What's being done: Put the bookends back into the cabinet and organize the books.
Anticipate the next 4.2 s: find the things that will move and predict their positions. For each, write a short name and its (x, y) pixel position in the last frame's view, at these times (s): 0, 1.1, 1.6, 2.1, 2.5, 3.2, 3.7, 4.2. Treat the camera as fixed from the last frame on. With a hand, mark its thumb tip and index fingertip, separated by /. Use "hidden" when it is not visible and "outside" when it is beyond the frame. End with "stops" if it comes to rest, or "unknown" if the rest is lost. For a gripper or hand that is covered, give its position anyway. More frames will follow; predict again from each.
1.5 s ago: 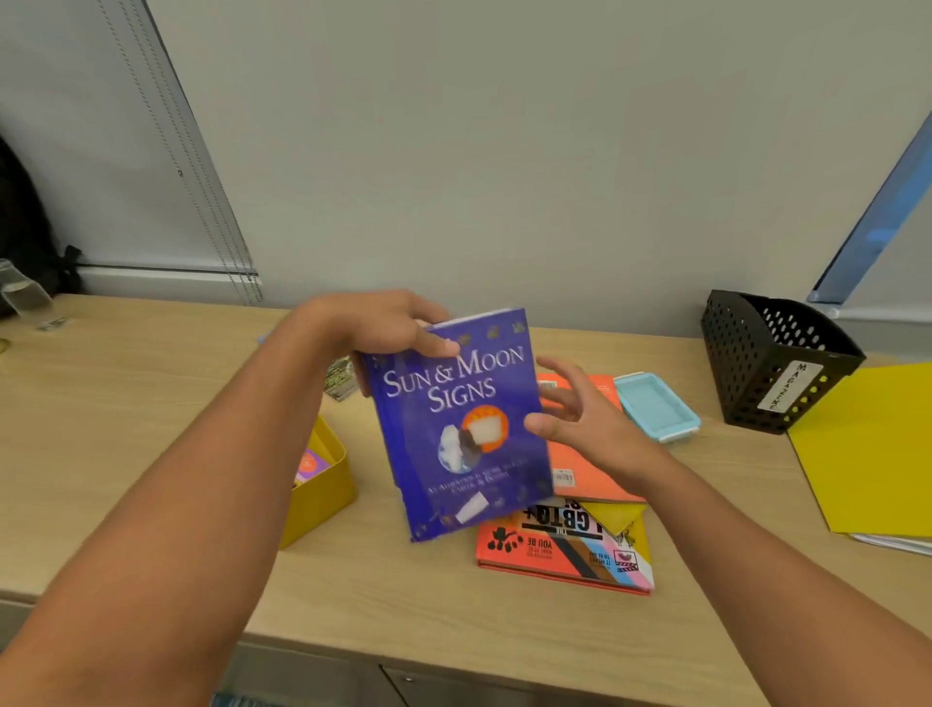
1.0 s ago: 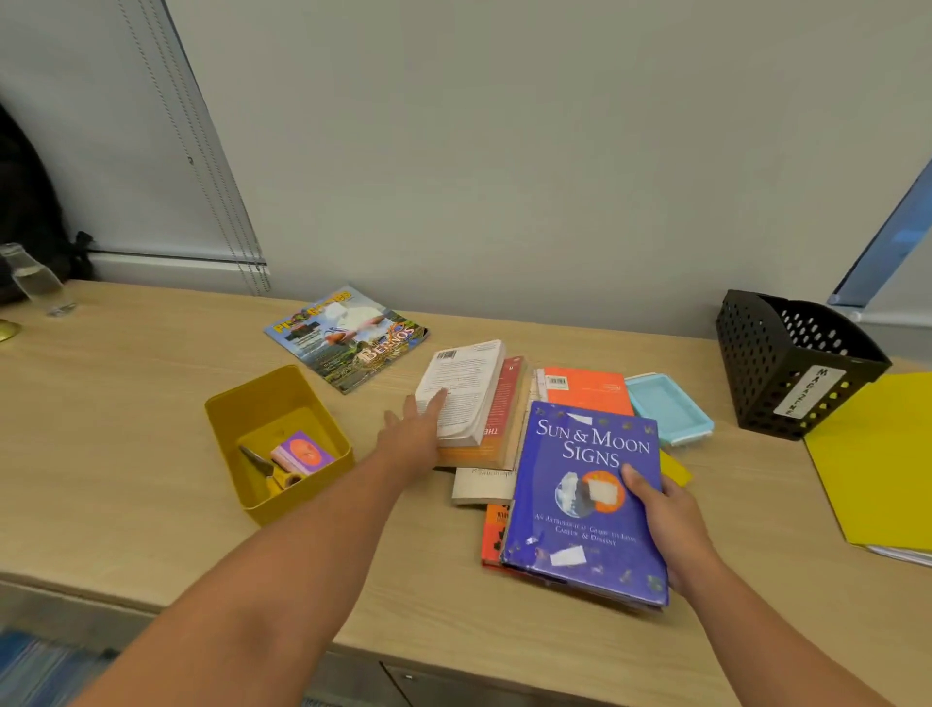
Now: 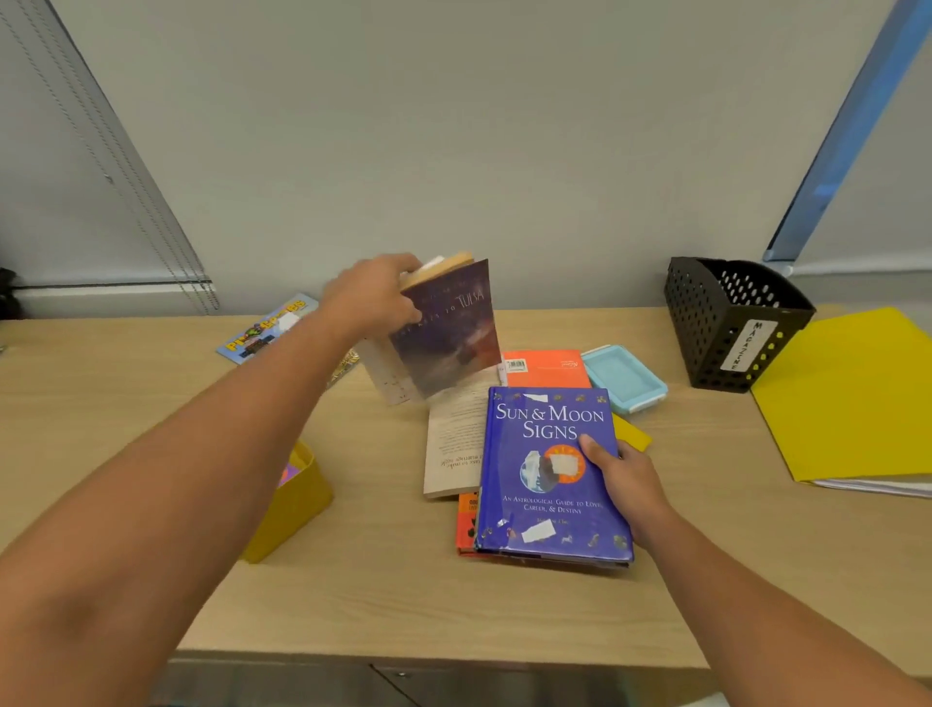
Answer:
blue Sun & Moon Signs book: (550, 472) (512, 421) (595, 502) (660, 543) outside outside (793, 673) (751, 547)
dark The Keys to Tulsa book: (444, 328) (592, 470) (688, 523) (759, 569) outside outside (824, 636) (782, 535)
white paperback book: (387, 364) (581, 577) (604, 549) (663, 574) outside outside (795, 663) (753, 539)
left hand: (413, 313)/(421, 277) (560, 446)/(530, 426) (488, 454)/(433, 446) (724, 538)/(678, 504) outside outside (811, 648)/(787, 623) (775, 552)/(729, 524)
right hand: (581, 435)/(578, 442) (602, 471)/(589, 448) (699, 530)/(673, 527) (787, 598)/(732, 566) outside outside (855, 657)/(825, 632) (812, 608)/(803, 577)

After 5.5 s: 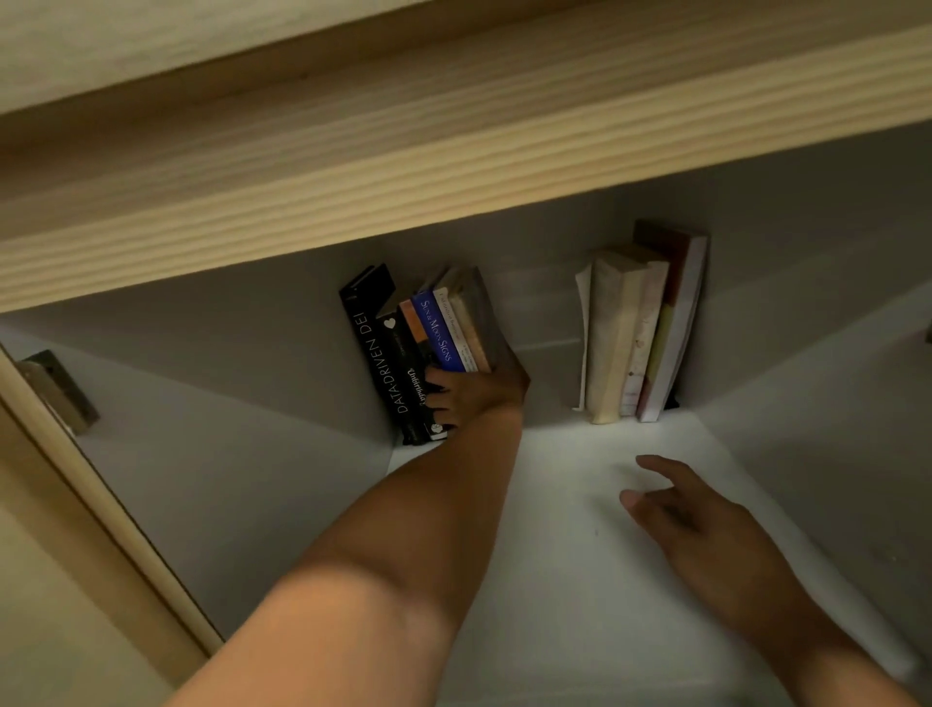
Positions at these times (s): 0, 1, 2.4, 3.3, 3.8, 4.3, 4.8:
thin orange book: (69, 136) (69, 136) (69, 136) outside outside hidden hidden
left hand: (504, 364)/(431, 376) (554, 398)/(495, 403) outside outside outside outside outside/(35, 146)
right hand: (628, 489)/(631, 454) (618, 500)/(623, 471) outside outside outside outside outside

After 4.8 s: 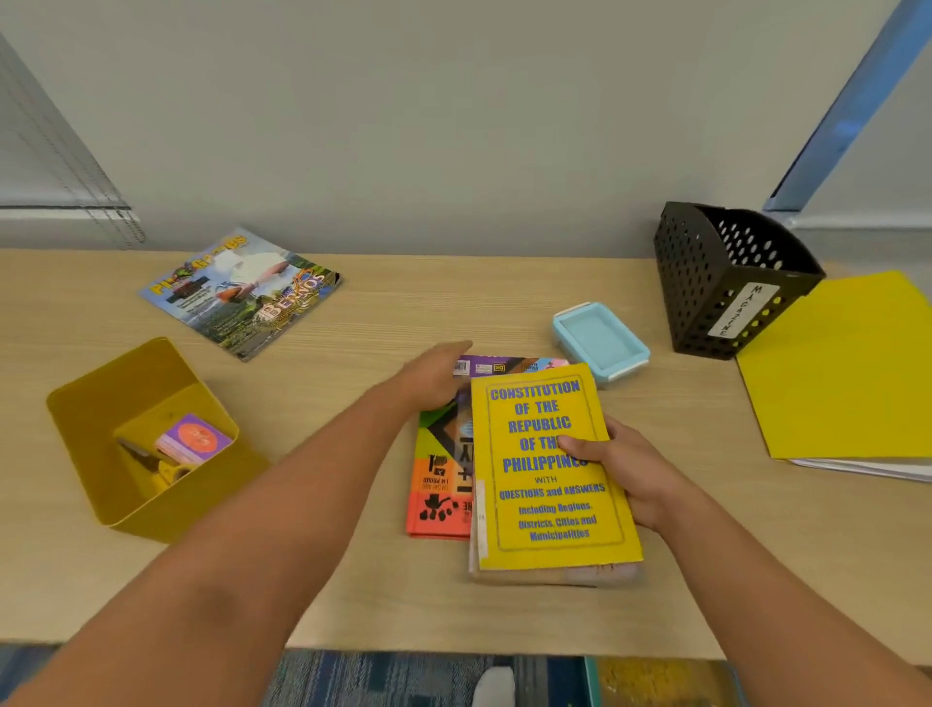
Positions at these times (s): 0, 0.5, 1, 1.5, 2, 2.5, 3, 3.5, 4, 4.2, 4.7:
cream Willard Harley paperback: (546, 574) (543, 552) (485, 544) (446, 463) (484, 472) (483, 469) (484, 478) (491, 484) (515, 430) (568, 343) (573, 364)
yellow Philippine Constitution book: (550, 466) (553, 453) (502, 454) (536, 456) (573, 445) (568, 426) (549, 442) (547, 427) (585, 329) (700, 254) (695, 291)
colorful LGBTQ+ history book: (454, 449) (458, 475) (436, 464) stops
Pit Games magazine: (242, 292) (242, 292) (242, 285) (308, 350) (341, 348) (341, 278) (373, 284) (366, 298) (360, 271) (367, 255) (451, 424)
left hand: (473, 380)/(466, 336) (455, 421)/(422, 403) (297, 345)/(256, 328) (371, 352)/(311, 346) (309, 374)/(235, 354) (314, 295)/(305, 257) (328, 311)/(326, 257) (324, 323)/(320, 265) (313, 310)/(304, 251) (311, 300)/(298, 236) (394, 418)/(395, 391)
right hand: (558, 444)/(557, 424) (565, 424)/(566, 414) (514, 422)/(523, 415) (558, 429)/(542, 427) (586, 413)/(579, 413) (571, 396)/(565, 384) (548, 426)/(558, 401) (547, 405)/(550, 365) (612, 329)/(622, 285) (707, 267)/(713, 230) (711, 299)/(724, 266)

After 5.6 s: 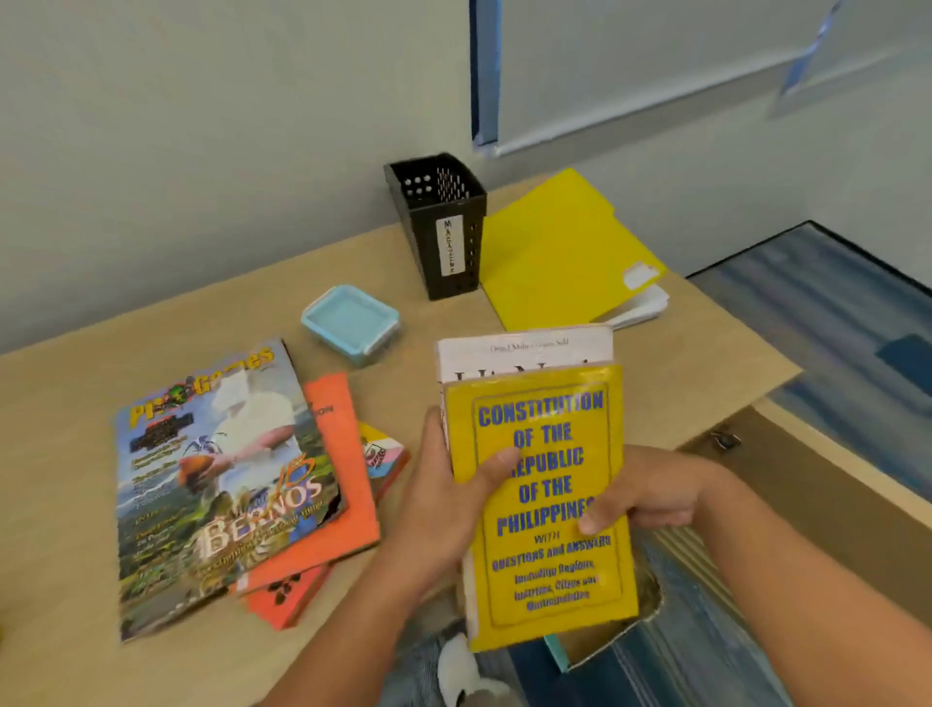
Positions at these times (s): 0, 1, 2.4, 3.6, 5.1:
cream Willard Harley paperback: (524, 357) (432, 381) (720, 524) (581, 406) (569, 345)
thin orange book: (338, 474) (296, 545) (691, 484) (561, 361) (572, 325)
yellow Philippine Constitution book: (542, 503) (432, 533) (760, 667) (563, 428) (547, 355)
left hand: (518, 452)/(486, 411) (207, 550)/(149, 593) (766, 677)/(716, 620) (558, 464)/(548, 443) (546, 469)/(520, 446)
right hand: (576, 535)/(526, 485) (452, 571)/(427, 519) outside/(730, 623) (573, 440)/(580, 439) (558, 378)/(568, 364)

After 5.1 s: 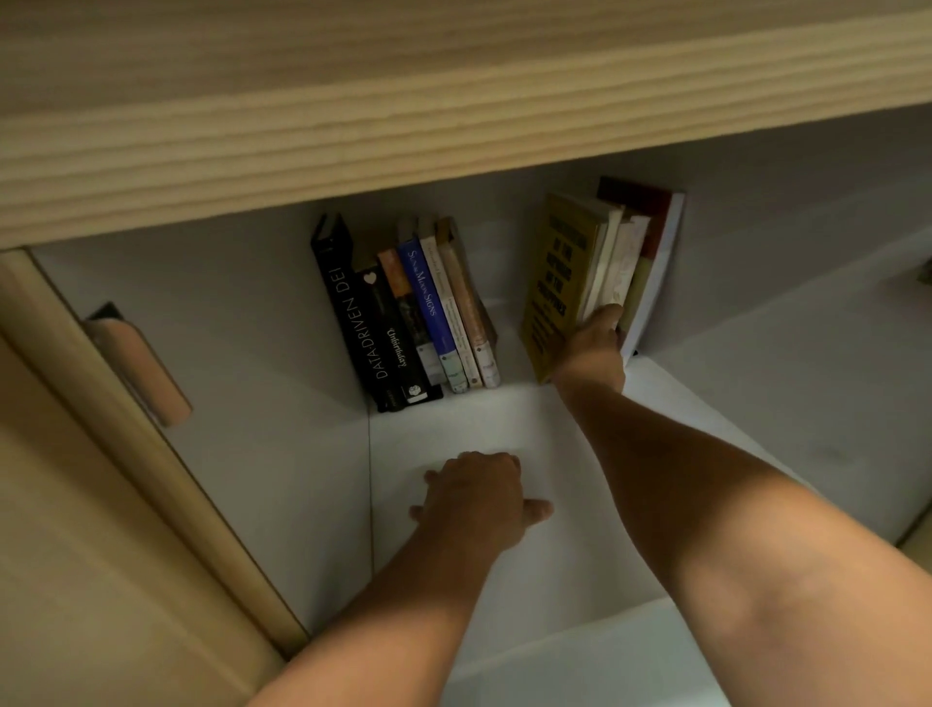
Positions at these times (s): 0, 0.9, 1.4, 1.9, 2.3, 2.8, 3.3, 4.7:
left hand: (546, 506)/(503, 461) (537, 628)/(518, 597) unknown
right hand: (585, 329)/(608, 312) (513, 530)/(499, 511) unknown

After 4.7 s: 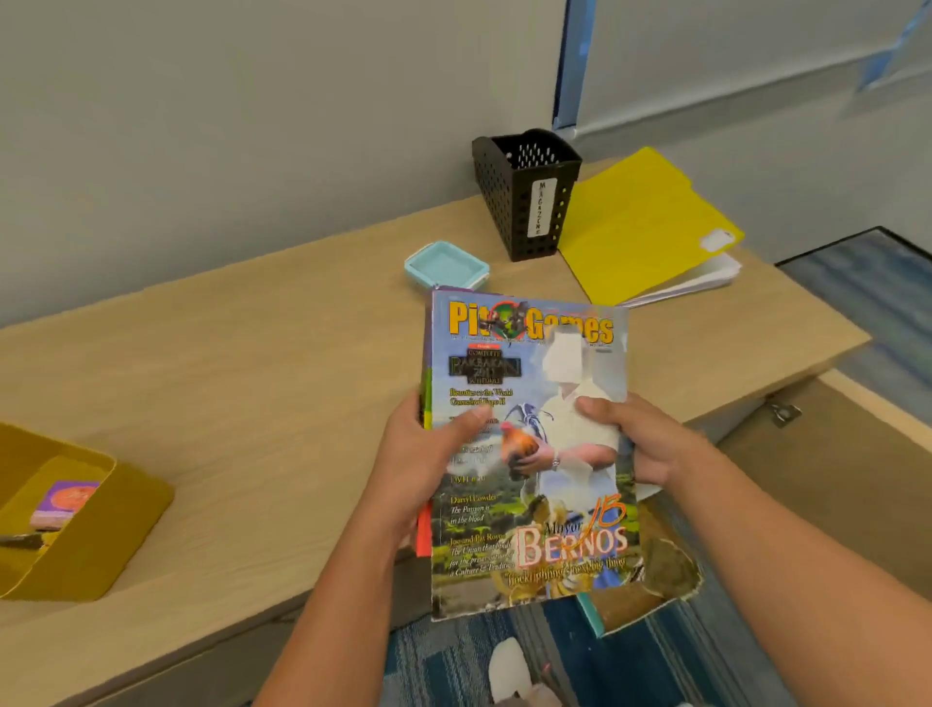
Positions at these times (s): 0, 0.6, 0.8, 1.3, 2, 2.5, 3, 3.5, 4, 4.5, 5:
colorful LGBTQ+ history book: (428, 437) (690, 498) (722, 527) (621, 532) (588, 425) (574, 340) (552, 328) (549, 323) stops
Pit Games magazine: (532, 449) (833, 589) (868, 617) (726, 536) (668, 441) (669, 445) (680, 429) (628, 379) (605, 330) stops
left hand: (485, 406)/(473, 390) (815, 512)/(792, 483) (857, 541)/(844, 524) (699, 504)/(680, 498) (635, 443)/(625, 438) (607, 348)/(573, 334) (586, 347)/(557, 347) (580, 357)/(563, 354) (572, 340)/(552, 337) (582, 340)/(555, 341) (579, 356)/(557, 353)
right hand: (568, 412)/(559, 403) (913, 611)/(814, 577) outside/(839, 612) (756, 524)/(725, 517) (690, 428)/(688, 422) (693, 426)/(694, 423) (701, 411)/(701, 412) (648, 357)/(649, 345) (606, 352)/(609, 339) (618, 347)/(618, 344) (610, 352)/(632, 335)

